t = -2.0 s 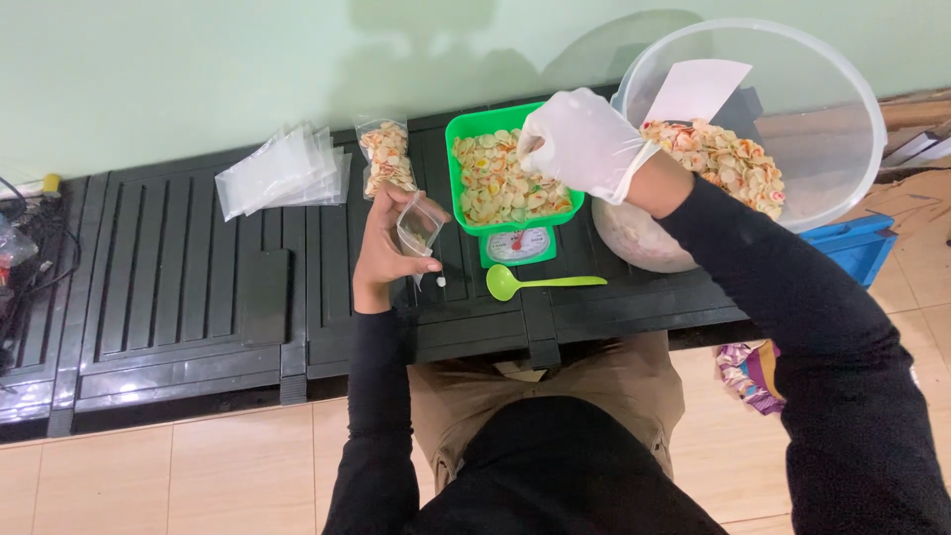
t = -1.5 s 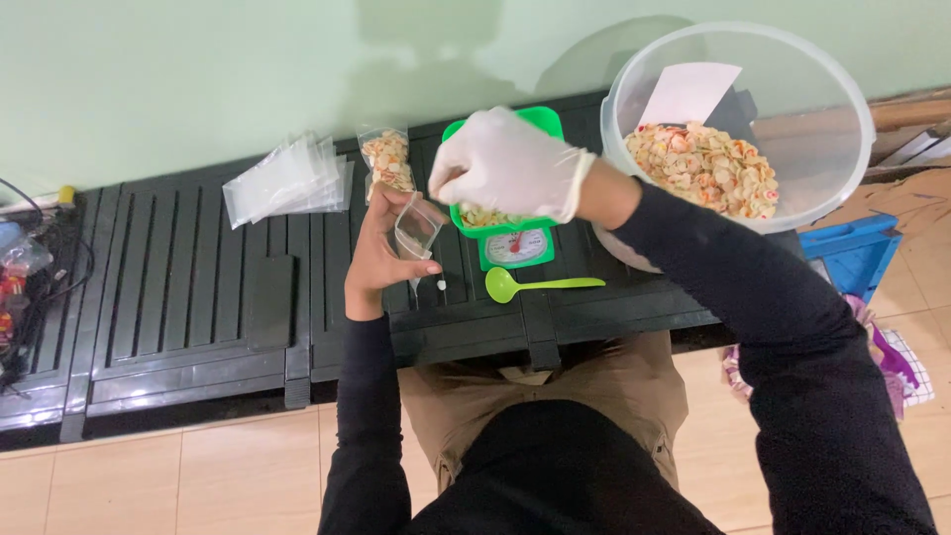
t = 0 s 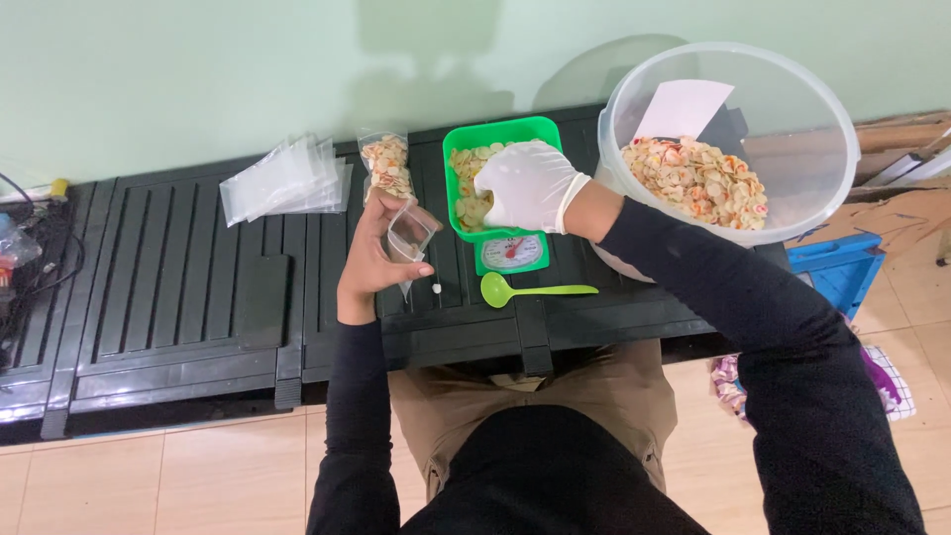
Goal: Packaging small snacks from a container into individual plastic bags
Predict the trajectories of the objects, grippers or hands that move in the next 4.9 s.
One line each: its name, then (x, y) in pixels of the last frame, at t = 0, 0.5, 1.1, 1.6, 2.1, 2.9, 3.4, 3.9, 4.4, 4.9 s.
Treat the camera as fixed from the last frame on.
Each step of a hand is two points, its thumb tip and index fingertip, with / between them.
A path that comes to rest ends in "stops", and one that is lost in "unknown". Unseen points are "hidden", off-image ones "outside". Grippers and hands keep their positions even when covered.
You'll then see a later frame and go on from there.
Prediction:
pinch of small crackers: hidden hidden hidden hidden (501, 164) (423, 209) hidden hidden hidden hidden
right hand: (481, 218)/(490, 200) (498, 201)/(504, 190) (497, 200)/(501, 188) (497, 194)/(506, 183) (496, 179)/(503, 182) (439, 219)/(439, 222) (413, 222)/(416, 212) (551, 153)/(547, 173) (494, 185)/(547, 163) (513, 182)/(532, 160)

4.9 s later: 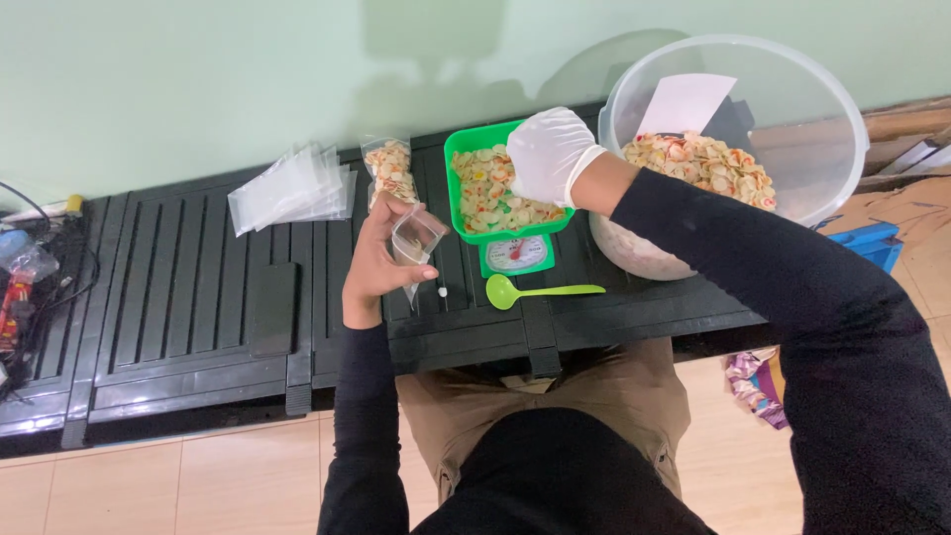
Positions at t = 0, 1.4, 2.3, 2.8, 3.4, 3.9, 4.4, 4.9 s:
pinch of small crackers: hidden (512, 144) (408, 230) hidden hidden hidden hidden hidden
pinch of small crackers: hidden hidden hidden hidden hidden hidden (511, 163) (465, 173)
right hand: (514, 184)/(533, 161) (516, 151)/(518, 156) (411, 232)/(400, 228) (453, 170)/(458, 178) (530, 209)/(541, 179) (533, 189)/(533, 179) (519, 177)/(515, 176) (461, 167)/(462, 177)

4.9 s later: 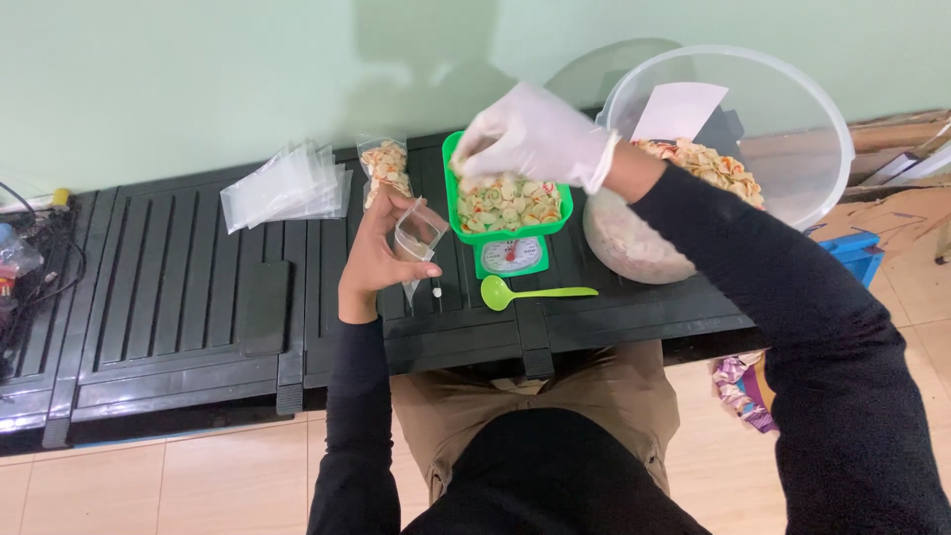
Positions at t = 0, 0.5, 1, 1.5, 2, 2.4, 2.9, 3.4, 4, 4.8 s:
pinch of small crackers: (462, 172) (403, 219) hidden hidden hidden hidden hidden hidden hidden hidden
right hand: (458, 167)/(459, 177) (412, 219)/(394, 225) (413, 236)/(400, 236) (501, 170)/(490, 179) (485, 209)/(509, 166) (506, 185)/(514, 168) (518, 170)/(518, 159) (529, 168)/(539, 164) (516, 159)/(532, 166) (422, 231)/(423, 230)

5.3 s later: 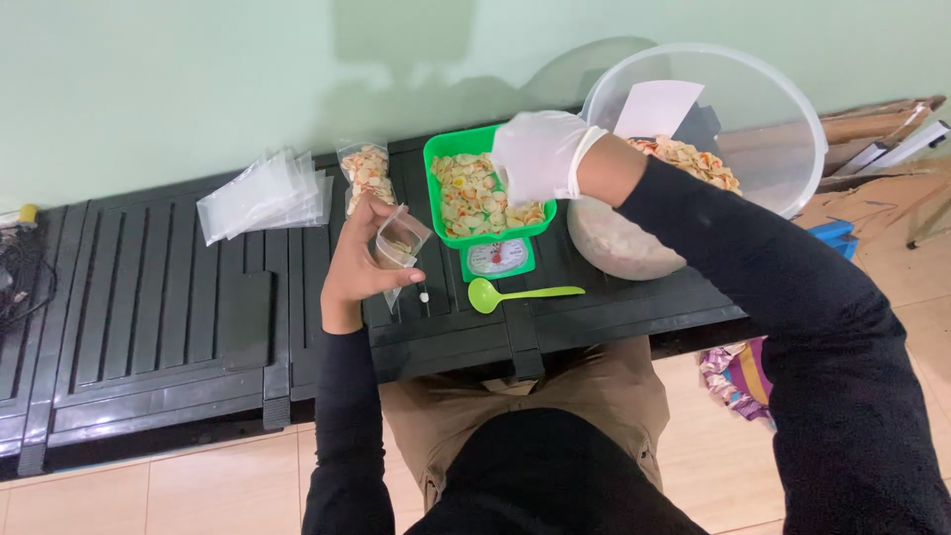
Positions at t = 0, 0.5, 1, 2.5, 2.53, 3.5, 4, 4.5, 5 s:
right hand: (518, 197)/(515, 190) (502, 204)/(504, 193) (505, 196)/(513, 180) (408, 243)/(405, 245) (406, 239)/(405, 242) (515, 206)/(525, 186) (515, 194)/(517, 182) (512, 200)/(515, 183) (513, 183)/(517, 172)

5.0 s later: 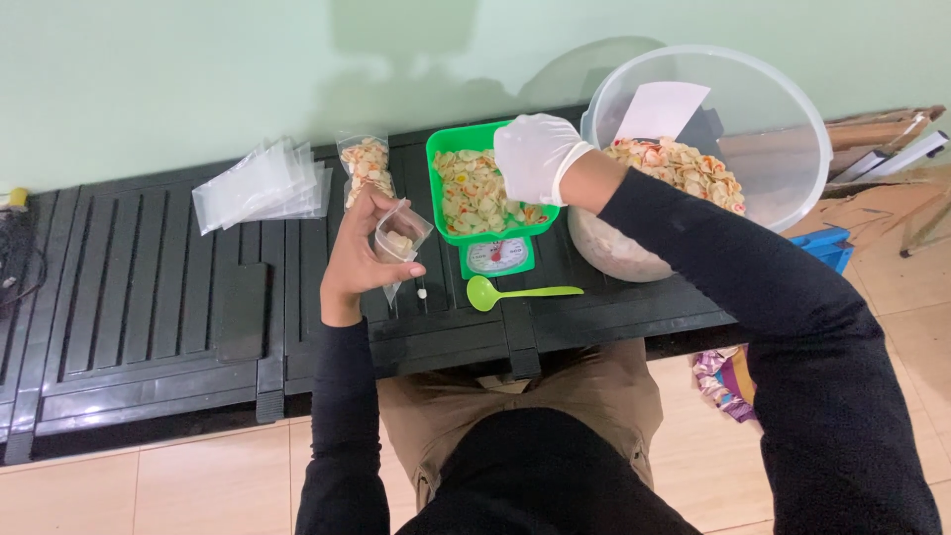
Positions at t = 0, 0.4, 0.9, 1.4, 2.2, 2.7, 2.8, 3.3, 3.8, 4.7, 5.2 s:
small clear plastic bag: (400, 239) (401, 239) (406, 236) (396, 246) (395, 239) (395, 239) (396, 240) (383, 233) (375, 231) (401, 238) (398, 248)
pinch of small crackers: hidden (504, 159) (438, 182) hidden hidden hidden hidden hidden hidden hidden hidden
left hand: (426, 271)/(401, 209) (424, 269)/(402, 212) (431, 266)/(408, 210) (427, 268)/(395, 216) (426, 270)/(398, 207) (423, 269)/(395, 208) (423, 270)/(395, 206) (409, 248)/(385, 201) (390, 246)/(371, 195) (421, 263)/(407, 216) (419, 270)/(400, 218)
right hand: (515, 181)/(520, 170) (513, 172)/(505, 170) (443, 192)/(438, 196) (412, 234)/(398, 239) (485, 224)/(497, 190) (498, 209)/(505, 189) (500, 208)/(506, 188) (509, 198)/(511, 190) (508, 196)/(509, 189) (429, 201)/(426, 206) (412, 239)/(409, 238)

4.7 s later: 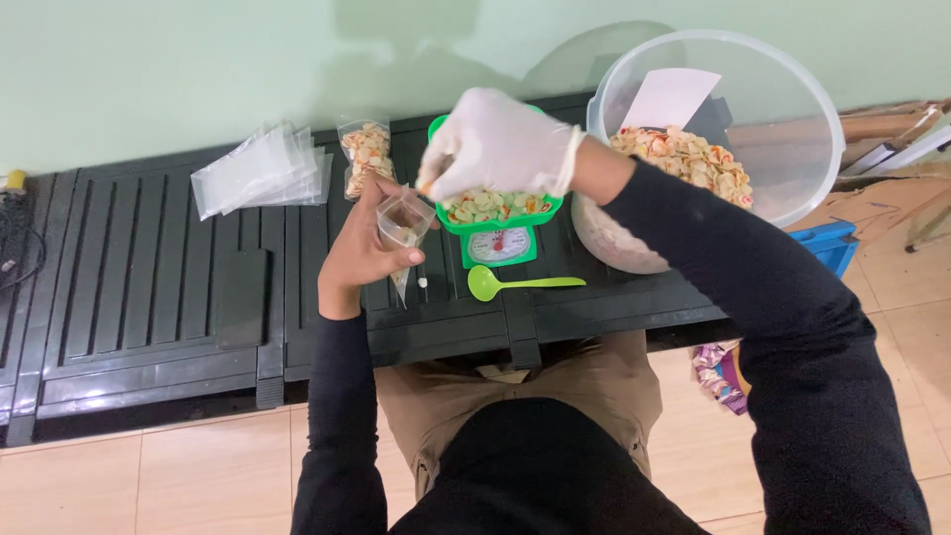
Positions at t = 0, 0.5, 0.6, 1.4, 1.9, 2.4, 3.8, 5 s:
pinch of small crackers: hidden hidden hidden hidden hidden (490, 156) (403, 212) hidden
right hand: (432, 190)/(428, 195) (414, 229)/(411, 228) (416, 220)/(423, 232) (473, 186)/(488, 156) (488, 180)/(486, 162) (503, 159)/(489, 162) (407, 220)/(409, 221) (510, 206)/(514, 179)

